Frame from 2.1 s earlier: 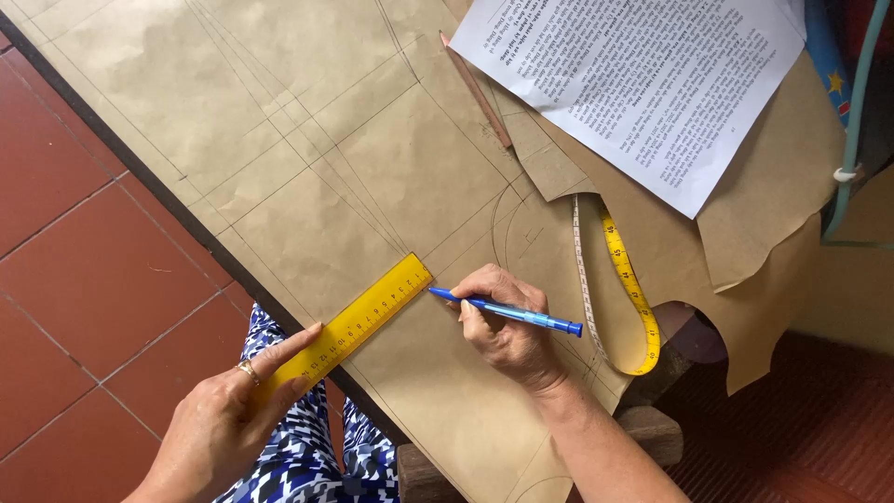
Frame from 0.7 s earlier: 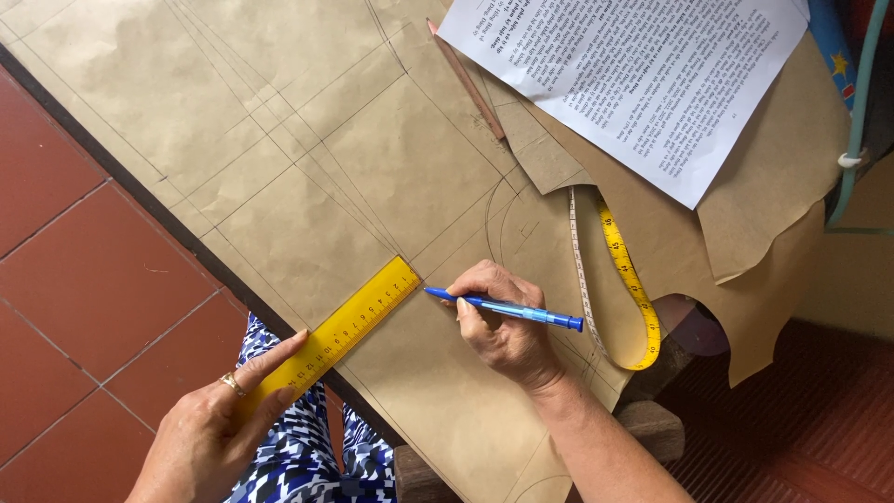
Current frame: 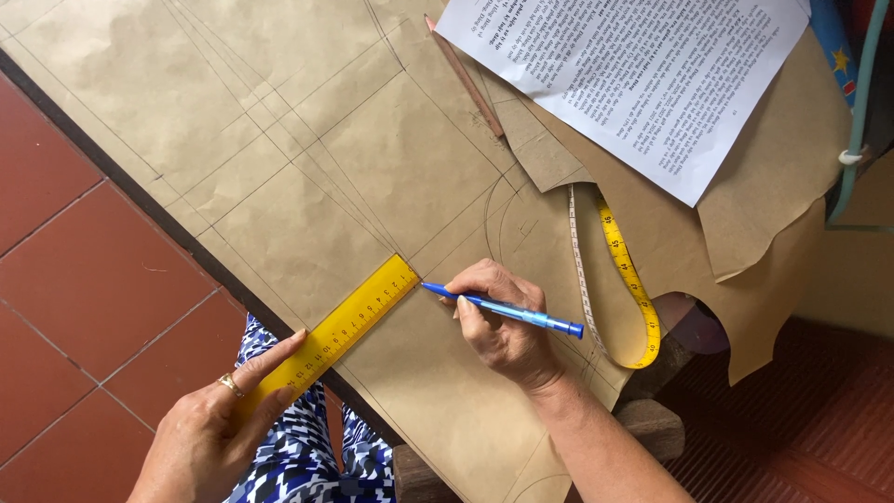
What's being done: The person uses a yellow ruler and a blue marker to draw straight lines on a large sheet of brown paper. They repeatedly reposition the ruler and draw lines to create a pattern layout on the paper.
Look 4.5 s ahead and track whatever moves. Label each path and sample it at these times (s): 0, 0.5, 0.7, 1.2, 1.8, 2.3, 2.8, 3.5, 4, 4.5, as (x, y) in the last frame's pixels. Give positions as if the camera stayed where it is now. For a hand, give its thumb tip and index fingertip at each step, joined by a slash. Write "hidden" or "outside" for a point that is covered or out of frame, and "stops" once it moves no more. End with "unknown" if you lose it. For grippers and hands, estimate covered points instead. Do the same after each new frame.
yellow ruler: (330, 338) (329, 338) (330, 338) (329, 338) (329, 338) (329, 338) (329, 339) (303, 325) outside (107, 149)
blue marker pen: (503, 309) (501, 310) (501, 310) (502, 309) (502, 308) (498, 308) (498, 308) (499, 308) (531, 311) (474, 375)
left hand: (283, 389)/(299, 331) (284, 390)/(300, 331) (282, 389)/(299, 332) (281, 391)/(300, 333) (283, 389)/(302, 331) (283, 392)/(301, 331) (284, 392)/(301, 331) (262, 392)/(269, 331) (178, 275)/(165, 249) outside
right hand: (461, 298)/(450, 297) (462, 297)/(451, 298) (462, 297)/(451, 298) (463, 298)/(451, 299) (462, 298)/(450, 297) (459, 295)/(447, 295) (459, 296)/(447, 295) (461, 292)/(447, 296) (480, 303)/(465, 302) (440, 347)/(458, 308)

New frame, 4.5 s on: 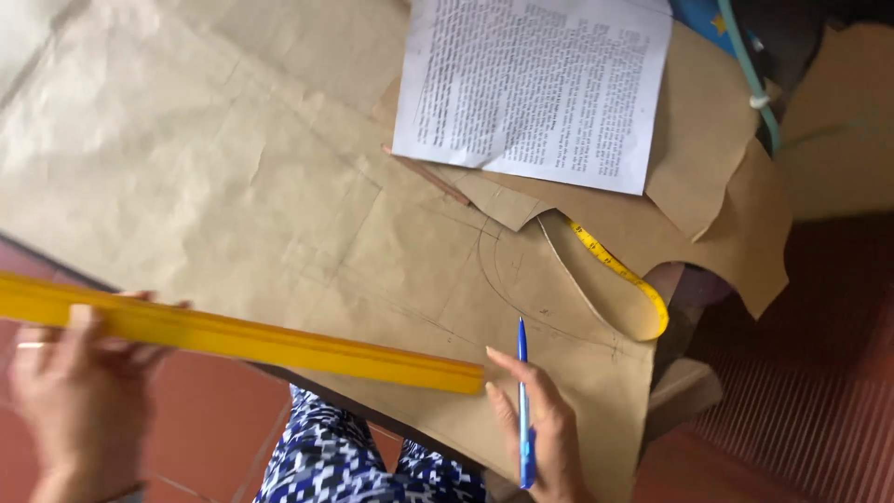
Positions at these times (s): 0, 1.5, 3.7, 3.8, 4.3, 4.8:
yellow ruler: (217, 334) (221, 239) stops
blue marker pen: (524, 402) (404, 405) stops
right hand: (490, 390)/(493, 356) (412, 377)/(420, 365) (411, 384)/(416, 370) stops

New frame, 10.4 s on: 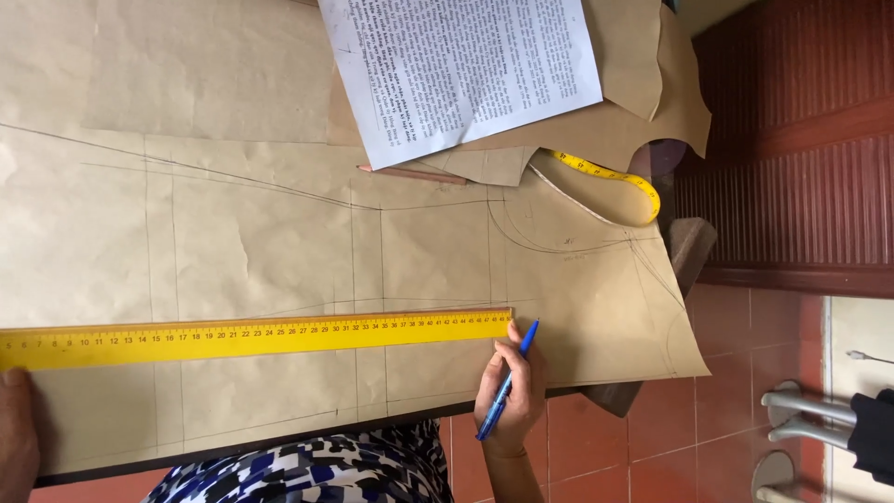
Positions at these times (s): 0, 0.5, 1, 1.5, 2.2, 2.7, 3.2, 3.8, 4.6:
yellow ruler: (244, 337) (242, 335) (243, 334) (242, 335) (244, 335) (243, 339) (242, 337) (241, 339) (270, 328)
blue marker pen: (507, 380) (506, 378) (505, 377) (506, 376) (506, 377) (506, 381) (505, 380) (507, 381) (300, 317)
right hand: (503, 351)/(499, 343) (500, 349)/(496, 342) (499, 349)/(498, 341) (500, 348)/(497, 340) (500, 348)/(497, 342) (501, 348)/(499, 344) (501, 350)/(498, 345) (503, 348)/(499, 345) (252, 313)/(236, 284)

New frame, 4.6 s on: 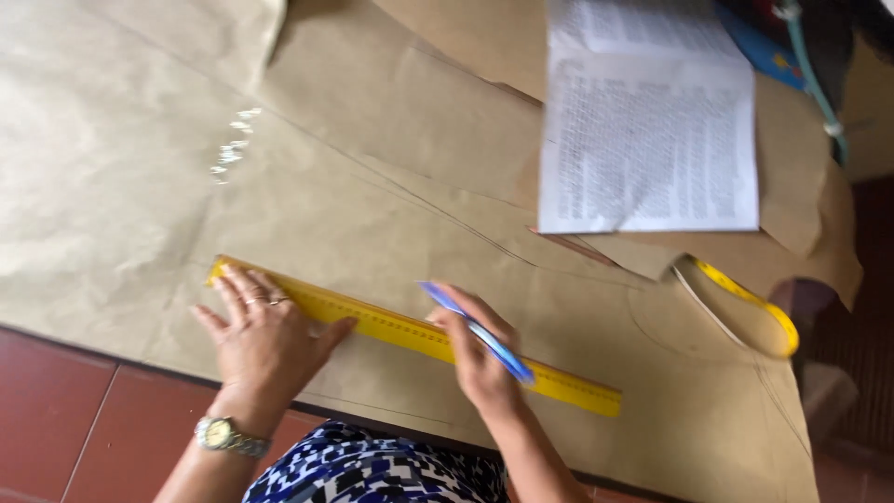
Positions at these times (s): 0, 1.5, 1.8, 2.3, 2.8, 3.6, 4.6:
yellow ruler: (412, 334) (401, 336) (399, 334) (394, 334) stops
blue marker pen: (478, 331) (378, 287) (494, 320) (596, 419) (585, 434) (576, 373) (667, 396)
left hand: (360, 324)/(248, 267) (351, 337)/(254, 280) (359, 329)/(245, 269) (350, 329)/(239, 266) (407, 386)/(374, 311) (484, 409)/(533, 380) (489, 408)/(538, 381)
right hand: (447, 316)/(438, 290) (346, 291)/(339, 290) (458, 324)/(451, 324) (578, 407)/(570, 377) (575, 420)/(569, 401) (551, 365)/(535, 352) (635, 387)/(623, 384)

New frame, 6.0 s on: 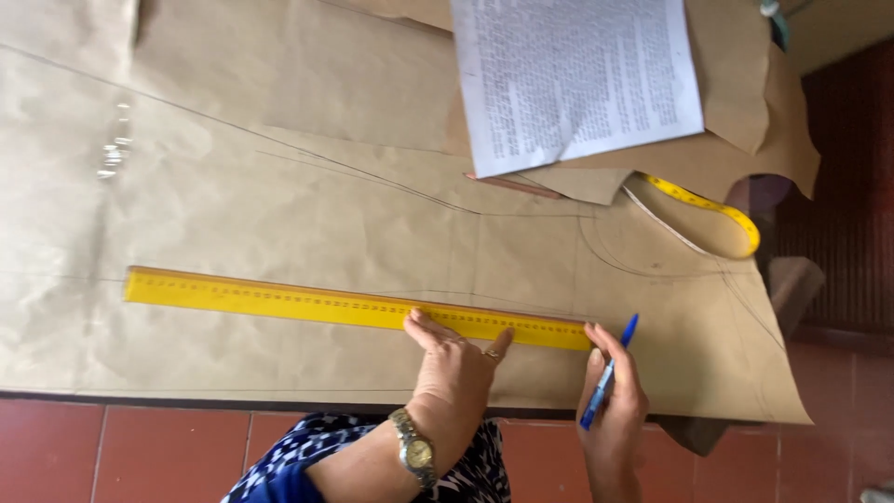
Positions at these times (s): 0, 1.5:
yellow ruler: (360, 310) (179, 306)
blue marker pen: (609, 370) (416, 374)
left hand: (474, 372)/(512, 327) outside
right hand: (594, 355)/(597, 329) (401, 365)/(405, 339)

